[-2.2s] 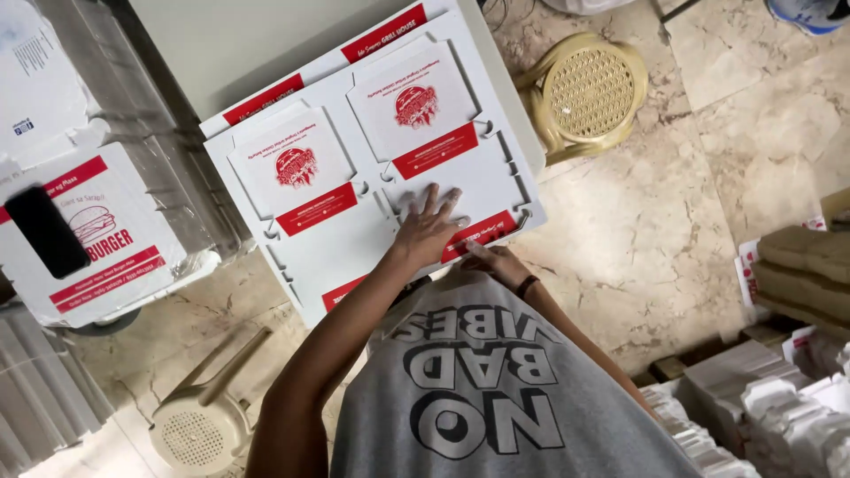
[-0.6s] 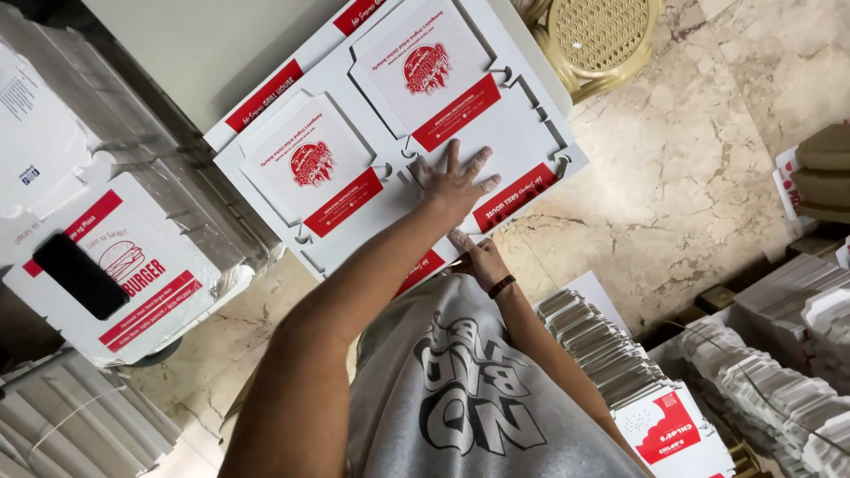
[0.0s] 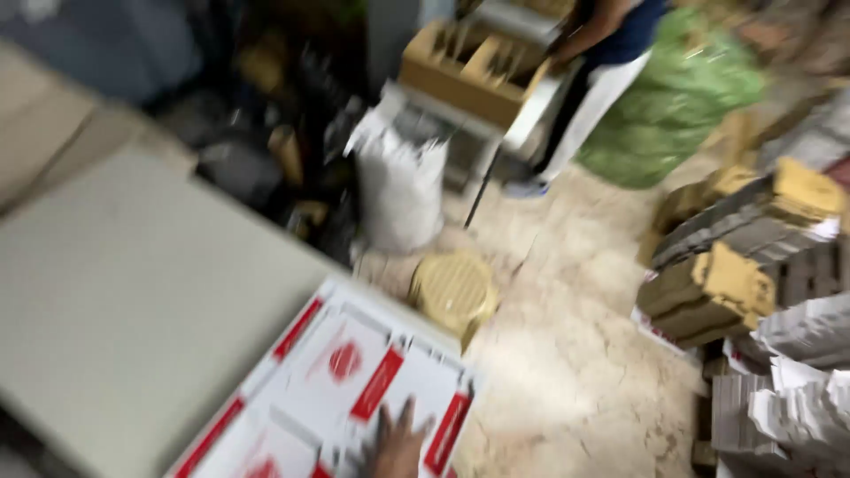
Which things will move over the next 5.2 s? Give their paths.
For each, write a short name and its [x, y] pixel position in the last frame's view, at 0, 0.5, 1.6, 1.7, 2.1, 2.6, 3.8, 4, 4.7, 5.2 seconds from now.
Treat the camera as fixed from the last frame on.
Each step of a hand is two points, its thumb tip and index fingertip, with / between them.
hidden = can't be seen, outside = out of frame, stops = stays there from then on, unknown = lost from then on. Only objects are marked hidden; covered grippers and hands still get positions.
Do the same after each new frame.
white and red die-cut box blanks: [377, 385] [377, 385] [380, 376] [381, 380] [383, 385] [448, 351] [459, 282] [460, 282] [454, 287] [454, 287]
white cardboard offcut frame: [332, 436] [318, 411] [342, 435] [343, 437] [360, 425] [342, 436] [337, 431] stops
left hand: [412, 463]/[433, 410] [446, 468]/[450, 410] [468, 425]/[463, 419] [471, 420]/[464, 411] [468, 420]/[457, 415] [454, 417]/[443, 416] [470, 404]/[413, 387] [433, 442]/[413, 394] outside outside
right hand: [377, 433]/[393, 434] [369, 444]/[381, 409] [464, 393]/[464, 392] [483, 377]/[475, 384] [455, 393]/[454, 408] [515, 335]/[520, 348] [493, 279]/[505, 282] [498, 283]/[510, 287] [473, 337]/[462, 333] outside

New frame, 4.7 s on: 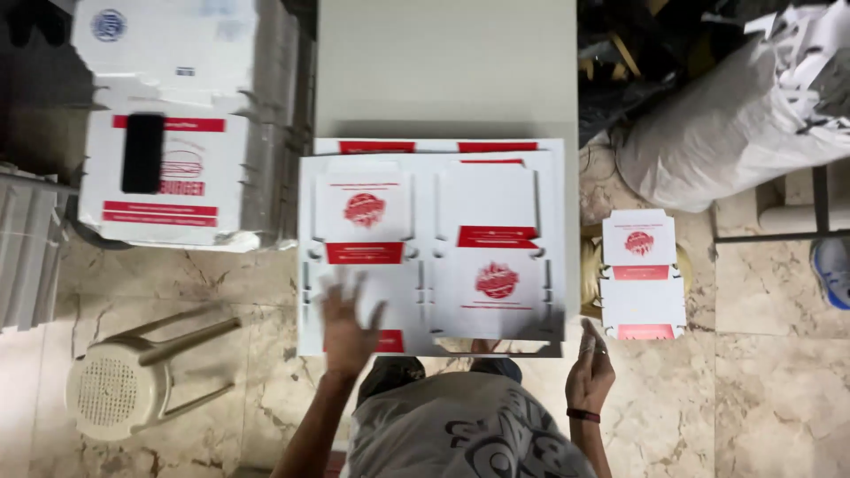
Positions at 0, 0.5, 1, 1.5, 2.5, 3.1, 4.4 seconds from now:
white cardboard offcut frame: [428, 252] [429, 251] [430, 256] [433, 253] [441, 268] [449, 267] [430, 263]
left hand: [384, 309]/[361, 276] [298, 352]/[290, 327] [378, 335]/[366, 283] [412, 329]/[395, 278] [415, 331]/[433, 335] [411, 326]/[431, 332] [394, 339]/[411, 292]
right hand: [593, 341]/[590, 325] [424, 344]/[413, 343] [406, 334]/[408, 333] [425, 341]/[422, 344] [428, 348]/[440, 355] [432, 352]/[450, 362] [417, 352]/[410, 366]

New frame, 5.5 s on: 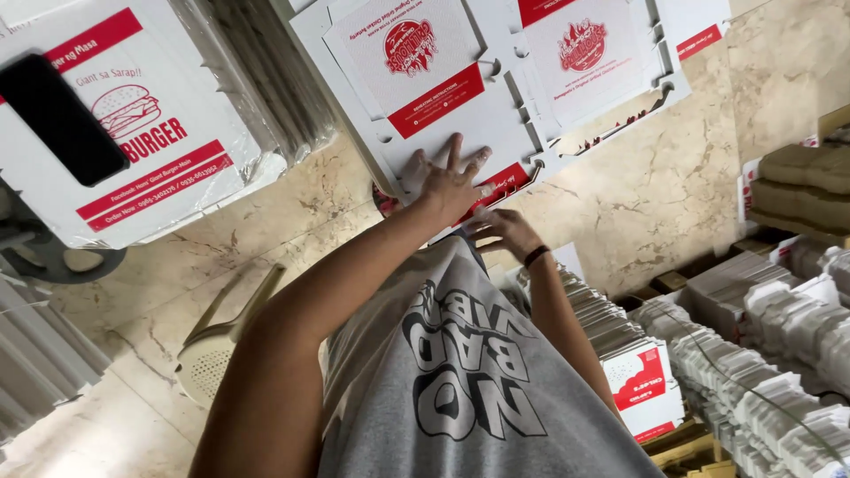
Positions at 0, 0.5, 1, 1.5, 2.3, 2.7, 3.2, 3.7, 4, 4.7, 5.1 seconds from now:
white cardboard offcut frame: [505, 66] [505, 72] [505, 62] [516, 65] [515, 66] [504, 65] [521, 59] [515, 67] [517, 67] [519, 60] [507, 62]
left hand: [458, 199]/[494, 186] [462, 203]/[492, 189] [437, 200]/[480, 174] [434, 200]/[481, 170] [453, 213]/[492, 170] [452, 209]/[492, 154] [464, 185]/[496, 150] [427, 175]/[403, 116] [412, 178]/[366, 129] [397, 177]/[367, 124] [397, 181]/[365, 123]
right hand: [473, 206]/[472, 222] [454, 215]/[457, 235] [433, 236]/[437, 255] [428, 224]/[422, 247] [449, 226]/[429, 242] [440, 228]/[437, 248] [437, 236]/[439, 272] [506, 226]/[499, 230] [669, 106]/[698, 101] [698, 36]/[685, 20] [665, 61]/[670, 33]

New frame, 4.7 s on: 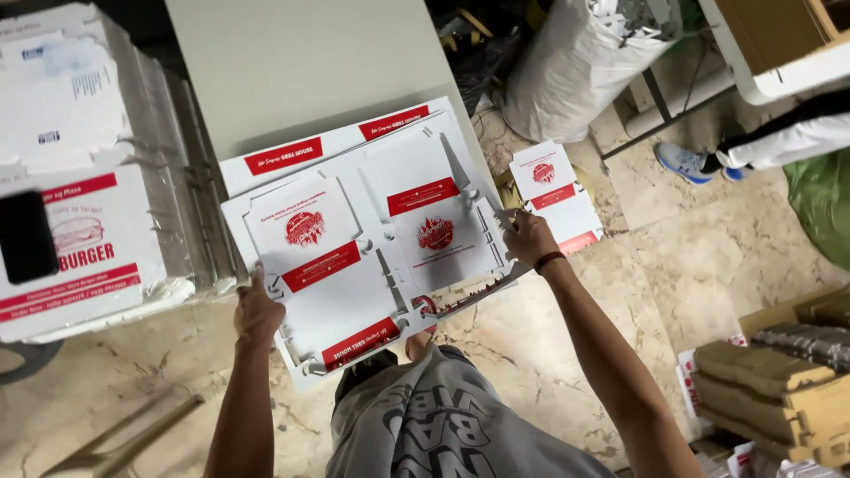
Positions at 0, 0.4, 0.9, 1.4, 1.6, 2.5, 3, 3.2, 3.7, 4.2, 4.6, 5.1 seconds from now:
white cardboard offcut frame: [377, 236] [380, 236] [380, 238] [383, 239] [382, 238] [377, 236] [378, 235] [353, 199] [382, 234] [381, 230] [342, 120] [307, 15]
left hand: [272, 311]/[259, 266] [270, 313]/[256, 265] [266, 304]/[265, 267] [268, 306]/[275, 278] [267, 307]/[274, 276] [246, 291]/[256, 261] [248, 273]/[252, 246] [174, 255]/[201, 216] [270, 278]/[276, 250] [246, 259]/[259, 239] [202, 145]/[205, 127] [187, 39]/[197, 25]
right hand: [505, 237]/[501, 226] [504, 252]/[510, 234] [509, 247]/[509, 222] [488, 236]/[497, 211] [490, 253]/[510, 225] [495, 189]/[482, 171] [497, 176]/[488, 159] [528, 137]/[507, 124] [486, 200]/[479, 190] [489, 189]/[480, 171] [464, 83]/[457, 73] [417, 3]/outside

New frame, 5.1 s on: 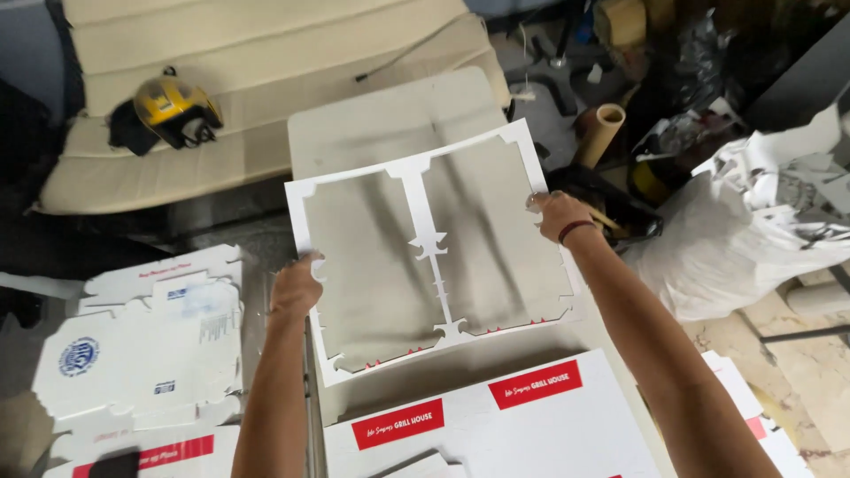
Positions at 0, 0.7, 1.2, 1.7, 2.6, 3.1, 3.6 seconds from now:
white and red die-cut box blanks: [425, 469] [425, 469] [425, 469] [425, 469] [425, 469] outside outside
white cardboard offcut frame: [429, 248] [438, 276] stops
left hand: [309, 279]/[321, 261] [336, 303]/[336, 286] [336, 299]/[337, 286] [334, 295]/[335, 280] outside outside outside
right hand: [544, 225]/[540, 210] [539, 250]/[533, 239] [541, 246]/[533, 235] [537, 240]/[531, 230] outside outside outside

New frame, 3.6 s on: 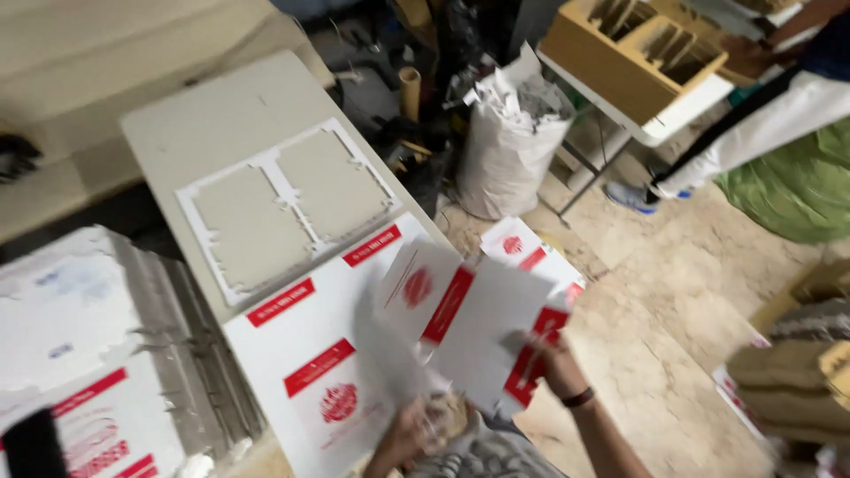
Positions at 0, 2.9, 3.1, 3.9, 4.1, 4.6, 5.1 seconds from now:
white and red printed cardboard sheets: [359, 339] [336, 324] [388, 318] [391, 331] [385, 330] [400, 366] [353, 293]
left hand: [443, 416]/[443, 400] [326, 412]/[296, 407] [344, 413]/[311, 406] [309, 430]/[284, 428] [305, 440]/[286, 437] outside [118, 405]/[160, 406]

